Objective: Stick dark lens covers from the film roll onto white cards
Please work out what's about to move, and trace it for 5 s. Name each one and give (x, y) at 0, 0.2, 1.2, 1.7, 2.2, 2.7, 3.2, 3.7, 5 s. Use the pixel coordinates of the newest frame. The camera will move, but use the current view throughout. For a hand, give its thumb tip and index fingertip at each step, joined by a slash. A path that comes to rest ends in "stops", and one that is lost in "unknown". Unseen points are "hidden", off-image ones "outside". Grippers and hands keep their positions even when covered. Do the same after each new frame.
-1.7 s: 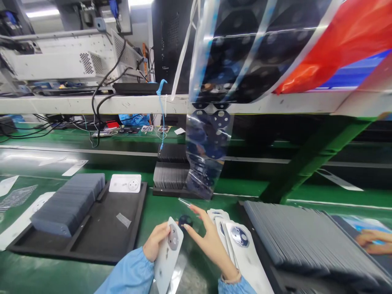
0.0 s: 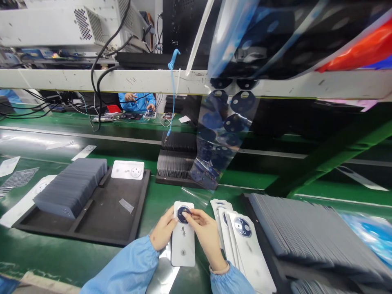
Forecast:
white card: (183, 234) (184, 235) (185, 244) (175, 245) (174, 246) (175, 246) (185, 244) (192, 232) (266, 253)
dark round lens cover: (184, 215) (183, 214) (182, 219) (176, 220) (176, 220) (175, 221) (182, 218) (181, 212) (244, 225)
left hand: (181, 216)/(184, 205) (180, 216)/(185, 206) (184, 218)/(181, 214) (177, 212)/(173, 213) (175, 212)/(174, 214) (178, 214)/(171, 216) (183, 217)/(183, 211) (179, 212)/(178, 202) unknown
right hand: (184, 214)/(187, 212) (184, 214)/(187, 212) (187, 211)/(184, 211) (175, 224)/(177, 211) (174, 224)/(176, 209) (174, 226)/(176, 210) (179, 222)/(184, 201) (185, 235)/(186, 208) (136, 175)/(135, 164)

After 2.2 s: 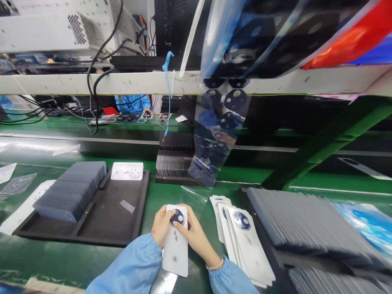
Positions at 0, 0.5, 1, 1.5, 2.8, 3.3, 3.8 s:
white card: (176, 241) (177, 241) (186, 238) (193, 226) (262, 240) stops
white card: (127, 171) (127, 171) (127, 171) (127, 171) (122, 173) (164, 224) (176, 227)
dark round lens cover: (177, 218) (176, 219) (183, 216) (182, 210) (244, 219) stops
clear film strip of lens covers: (217, 137) (217, 137) (217, 137) (217, 137) (217, 137) (217, 137) (210, 144)
left hand: (176, 211)/(175, 213) (179, 212)/(172, 214) (184, 215)/(184, 209) (180, 210)/(178, 201) unknown
right hand: (175, 221)/(177, 207) (175, 224)/(177, 208) (180, 220)/(184, 199) (187, 232)/(186, 205) (136, 176)/(134, 165) (165, 193)/(168, 180) (208, 174)/(228, 170)

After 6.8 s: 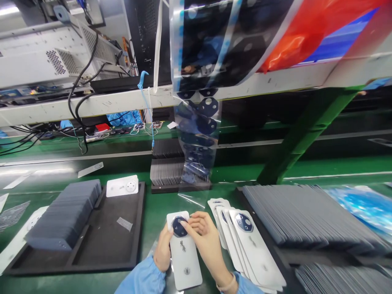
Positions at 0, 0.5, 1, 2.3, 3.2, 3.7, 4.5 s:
white card: (184, 250) (184, 249) (184, 249) (184, 242) (191, 251) (191, 262) (188, 264)
left hand: (172, 225)/(178, 218) (172, 224)/(179, 217) (172, 226)/(179, 217) (176, 225)/(179, 216) (186, 232)/(183, 219) (188, 237)/(187, 219) (189, 238)/(187, 220)
right hand: (183, 222)/(193, 217) (183, 222)/(193, 219) (183, 222)/(192, 218) (183, 224)/(187, 215) (189, 216)/(187, 222) (179, 221)/(187, 224) (186, 217)/(185, 220)

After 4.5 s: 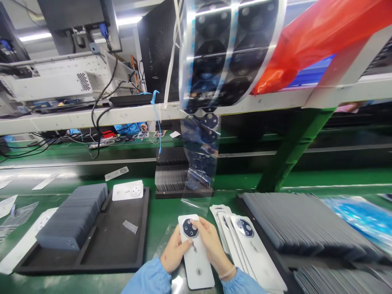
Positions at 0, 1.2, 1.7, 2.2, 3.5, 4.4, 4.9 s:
white card: (195, 253) (249, 242) stops
white card: (128, 190) (128, 190) (126, 193) (129, 204) (178, 243) (183, 241) (176, 245)
dark round lens cover: (190, 228) (240, 219) stops
clear film strip of lens covers: (201, 154) (201, 154) (201, 154) (201, 154) (193, 165) (190, 164) (198, 157)
right hand: (191, 219)/(189, 222) (178, 217)/(177, 202) (135, 199)/(133, 183) (139, 199)/(141, 192) (199, 209)/(202, 193) (186, 219)/(184, 213) (205, 213)/(205, 210)

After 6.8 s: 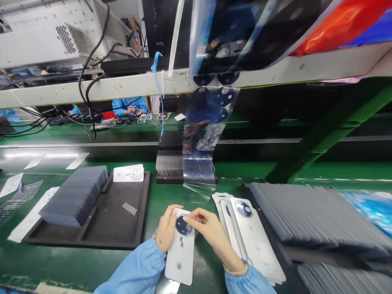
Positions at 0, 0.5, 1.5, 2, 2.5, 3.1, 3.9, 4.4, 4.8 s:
white card: (181, 247) (179, 245) (182, 243) (192, 241) (186, 246) (188, 255) (177, 255) (186, 240) (248, 240)
dark round lens cover: (184, 225) (184, 225) (186, 223) (187, 220) (183, 217) (186, 220) (181, 218) (188, 214) (245, 210)
left hand: (176, 210)/(181, 209) (177, 210)/(182, 210) (183, 217)/(182, 207) (190, 225)/(182, 204) (181, 215)/(179, 203) (183, 221)/(182, 206) (179, 213)/(178, 207) (176, 210)/(174, 208) (174, 209)/(176, 205)
right hand: (185, 218)/(189, 221) (185, 217)/(189, 220) (187, 217)/(189, 218) (188, 211)/(188, 212) (183, 220)/(185, 206) (187, 212)/(187, 211) (179, 225)/(181, 207) (190, 237)/(187, 211) (233, 222)/(238, 207)

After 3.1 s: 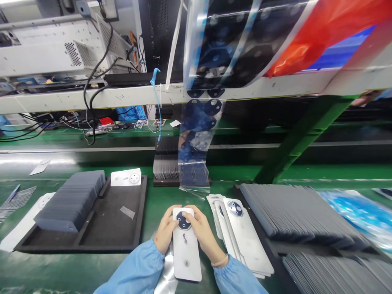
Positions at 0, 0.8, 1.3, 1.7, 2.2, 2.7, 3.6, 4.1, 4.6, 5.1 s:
white card: (186, 244) (176, 244) (184, 233) (239, 233) (230, 221) stops
white card: (126, 177) (126, 177) (126, 177) (126, 177) (126, 177) (124, 184) (128, 184) (147, 198) (171, 214) (168, 218)
dark round lens cover: (184, 220) (179, 218) (185, 214) (237, 209) stops
clear film strip of lens covers: (198, 143) (198, 143) (198, 143) (198, 143) (198, 143) hidden hidden hidden hidden (191, 157)
left hand: (181, 221)/(179, 207) (176, 214)/(175, 208) (174, 211)/(172, 209) (172, 210)/(173, 207) unknown
right hand: (184, 212)/(184, 211) (177, 224)/(178, 208) (188, 237)/(184, 211) (226, 221)/(231, 207) (135, 191)/(133, 175) (132, 187)/(131, 178) (129, 182)/(133, 181) unknown

